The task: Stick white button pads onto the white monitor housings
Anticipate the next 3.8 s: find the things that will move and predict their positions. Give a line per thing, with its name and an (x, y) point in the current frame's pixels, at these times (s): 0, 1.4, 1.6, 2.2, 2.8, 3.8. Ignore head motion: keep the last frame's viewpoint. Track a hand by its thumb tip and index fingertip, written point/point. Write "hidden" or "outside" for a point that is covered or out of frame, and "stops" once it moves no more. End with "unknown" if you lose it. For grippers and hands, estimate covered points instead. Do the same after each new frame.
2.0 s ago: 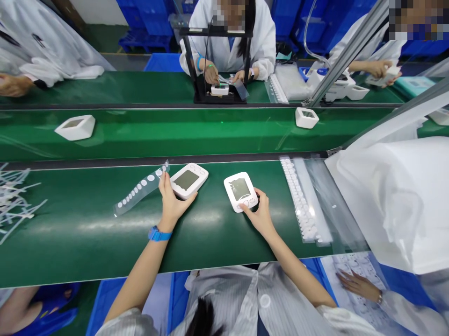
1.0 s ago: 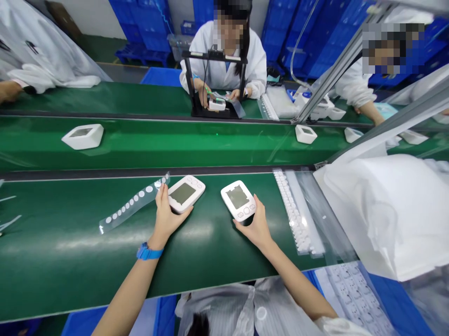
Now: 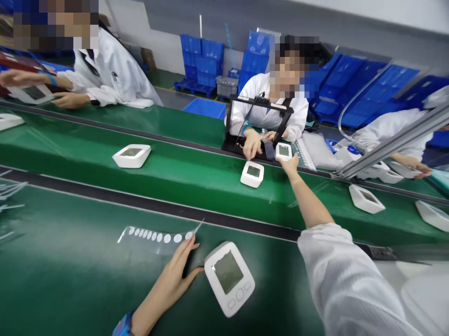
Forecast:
white monitor housing: (283, 152) (254, 149) stops
white monitor housing: (229, 277) (251, 314) (247, 305) (249, 309) (248, 304) (248, 304)
clear strip of round button pads: (159, 236) (380, 290) (375, 304) (386, 328) stops
left hand: (198, 263)/(194, 236) outside outside/(244, 308) outside/(245, 318) outside/(271, 326) outside
right hand: (279, 158)/(296, 152) outside/(408, 326) outside/(376, 320) outside/(353, 318) outside outside

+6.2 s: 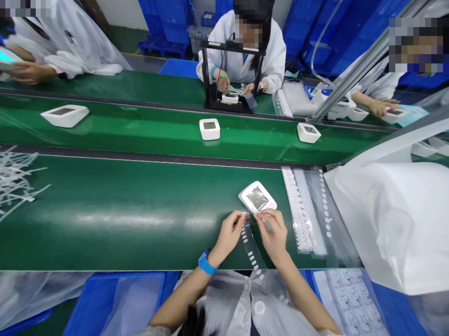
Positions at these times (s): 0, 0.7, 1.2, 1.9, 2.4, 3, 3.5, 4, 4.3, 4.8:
clear strip of small oval button pads: (250, 250) (235, 237) (206, 179) (208, 154) (205, 173) (211, 174) stops
left hand: (246, 217)/(250, 218) (236, 199)/(237, 192) (219, 138)/(210, 136) (247, 137)/(227, 131) (242, 181)/(242, 174) (243, 176)/(247, 172) stops
right hand: (261, 217)/(257, 215) (258, 217)/(256, 219) (274, 205)/(272, 208) (278, 205)/(276, 208) (272, 212)/(272, 215) (265, 211)/(264, 214) (263, 210)/(262, 213) (264, 210)/(263, 213) (264, 210)/(262, 213) (264, 209)/(266, 206)

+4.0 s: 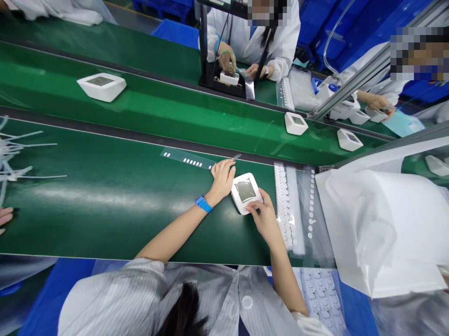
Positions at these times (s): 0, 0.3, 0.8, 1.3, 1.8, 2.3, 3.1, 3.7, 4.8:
clear strip of small oval button pads: (195, 161) (195, 161) (194, 162) (191, 164) (215, 197) (213, 199) (210, 190) (204, 184) (203, 184)
left hand: (232, 168)/(237, 164) (232, 168)/(237, 164) (232, 168)/(237, 164) (228, 172)/(233, 166) (220, 210)/(216, 193) (221, 220)/(223, 210) (217, 212)/(218, 208) (213, 209)/(212, 205) (213, 209)/(211, 205)
right hand: (249, 206)/(247, 209) (249, 206)/(247, 209) (249, 205)/(252, 202) (240, 212)/(255, 195) (245, 208)/(254, 194) (230, 213)/(224, 213) (238, 216)/(235, 218) (252, 209)/(253, 212) (253, 209)/(253, 213)

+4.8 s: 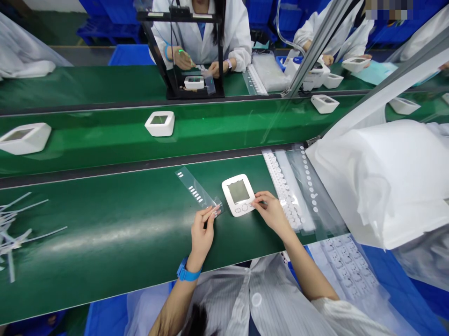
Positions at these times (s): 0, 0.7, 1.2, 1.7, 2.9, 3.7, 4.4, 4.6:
white monitor housing: (239, 195) (239, 195) (239, 195) (234, 194) (222, 70) (191, 81) stops
clear strip of small oval button pads: (197, 193) (197, 193) (197, 195) (194, 197) (182, 192) (179, 198) (204, 200) (202, 201)
white monitor housing: (160, 123) (160, 123) (160, 123) (160, 123) (160, 123) hidden (235, 198) (235, 198)
left hand: (214, 214)/(212, 211) (214, 214)/(212, 210) (219, 213)/(219, 204) (223, 210)/(225, 197) (187, 207)/(188, 197) (187, 210)/(174, 195) (218, 219)/(213, 204) (216, 222)/(214, 210)
right hand: (251, 202)/(253, 205) (254, 200)/(258, 197) (253, 201)/(251, 196) (253, 199)/(248, 189) (222, 87)/(225, 88) unknown

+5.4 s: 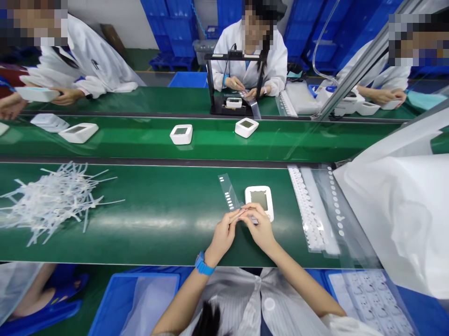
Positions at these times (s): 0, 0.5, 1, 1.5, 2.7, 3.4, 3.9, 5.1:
clear strip of small oval button pads: (230, 199) (122, 161) (157, 151) (183, 144) (206, 161) (207, 162) (222, 204) (229, 224)
white monitor housing: (182, 134) (182, 134) (199, 145) (213, 154) (232, 200) stops
left hand: (236, 220)/(240, 211) (109, 157)/(110, 145) unknown
right hand: (243, 216)/(240, 220) (268, 217)/(267, 221) (269, 216)/(268, 219) (259, 216)/(257, 219) (256, 215)/(255, 219) (256, 215)/(259, 212) (257, 219)/(253, 219) (269, 214)/(270, 218)

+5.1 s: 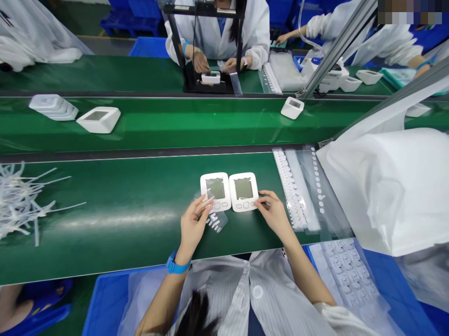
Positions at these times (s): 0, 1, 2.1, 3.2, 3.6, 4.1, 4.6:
clear strip of small oval button pads: (213, 217) (216, 217) (207, 223) (190, 220) (191, 220) (191, 221) (195, 218)
left hand: (211, 207)/(206, 196) (214, 208)/(210, 197) (213, 226)/(208, 207) (179, 215)/(181, 204) (179, 215)/(181, 204) (180, 216)/(181, 204) (190, 217)/(191, 206)
right hand: (254, 201)/(255, 205) (255, 201)/(260, 199) (216, 221)/(209, 224) (210, 205)/(212, 208) (210, 204)/(212, 208) (212, 201)/(213, 201) (202, 215)/(200, 216)

